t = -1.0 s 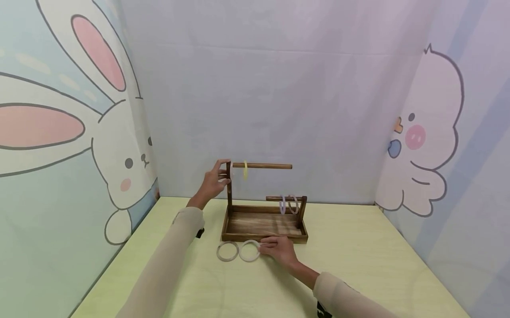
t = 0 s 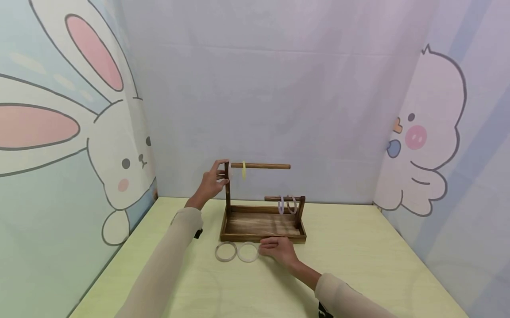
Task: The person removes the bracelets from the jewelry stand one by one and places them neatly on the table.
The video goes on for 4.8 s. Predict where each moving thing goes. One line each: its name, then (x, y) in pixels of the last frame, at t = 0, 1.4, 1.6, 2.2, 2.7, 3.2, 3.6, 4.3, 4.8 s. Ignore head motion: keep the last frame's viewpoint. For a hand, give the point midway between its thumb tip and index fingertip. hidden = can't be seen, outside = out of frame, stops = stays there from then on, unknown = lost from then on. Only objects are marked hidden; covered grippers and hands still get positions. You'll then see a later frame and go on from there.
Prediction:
right hand: (259, 250) (254, 229) (253, 226) (250, 215) (249, 207) (247, 200) (246, 193) (244, 183) (242, 178)

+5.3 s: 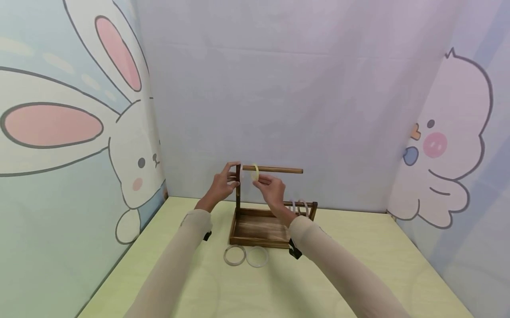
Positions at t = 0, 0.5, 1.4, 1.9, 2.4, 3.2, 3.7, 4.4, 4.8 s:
yellow bracelet: (255, 174) (253, 174) (266, 175) (273, 176) (281, 177) (293, 178) (296, 177) (302, 179) (305, 180)
right hand: (254, 179) (259, 178) (270, 180) (278, 181) (286, 181) (299, 182) (302, 183) (309, 183) (313, 185)

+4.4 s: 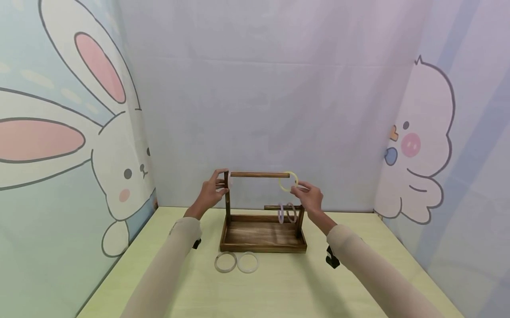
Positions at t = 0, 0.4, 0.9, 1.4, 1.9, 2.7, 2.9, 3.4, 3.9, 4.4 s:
yellow bracelet: (288, 182) (291, 183) (291, 189) (286, 192) (282, 195) (276, 207) (275, 212) (274, 225) (274, 237) (273, 247)
right hand: (295, 186) (299, 188) (299, 193) (293, 196) (290, 200) (284, 212) (284, 215) (284, 229) (283, 241) (282, 250)

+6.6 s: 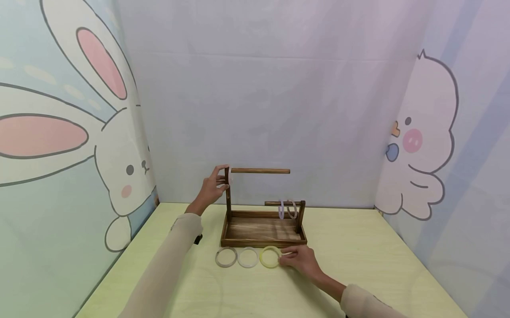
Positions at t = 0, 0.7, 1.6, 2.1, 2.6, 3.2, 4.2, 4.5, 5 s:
right hand: (280, 260) (282, 260) (282, 259) (281, 256) (277, 249) (270, 243) (260, 233) (257, 227) (254, 220)

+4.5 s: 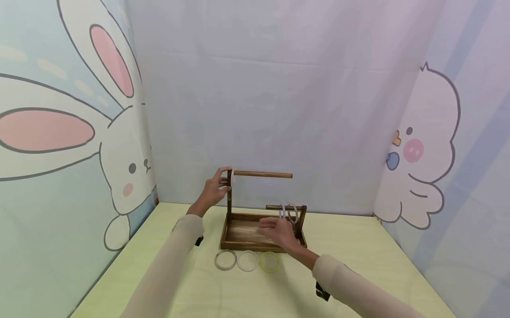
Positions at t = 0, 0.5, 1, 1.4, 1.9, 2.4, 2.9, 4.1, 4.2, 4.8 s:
right hand: (258, 230) (255, 222) (251, 213) (249, 204) (244, 198) (240, 193) (236, 187) (230, 181) (230, 181) (234, 181)

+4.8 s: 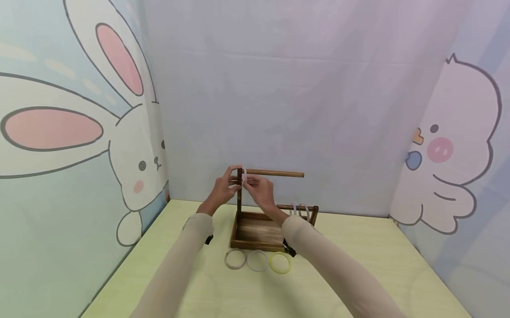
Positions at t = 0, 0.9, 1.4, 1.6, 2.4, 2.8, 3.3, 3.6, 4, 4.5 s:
pale pink bracelet: (245, 177) (256, 179) (269, 180) (273, 181) (289, 183) (294, 183) (299, 183) (301, 184) (305, 183) (310, 185)
right hand: (243, 181) (260, 181) (274, 183) (279, 183) (295, 185) (301, 185) (307, 185) (309, 186) (313, 185) (319, 188)

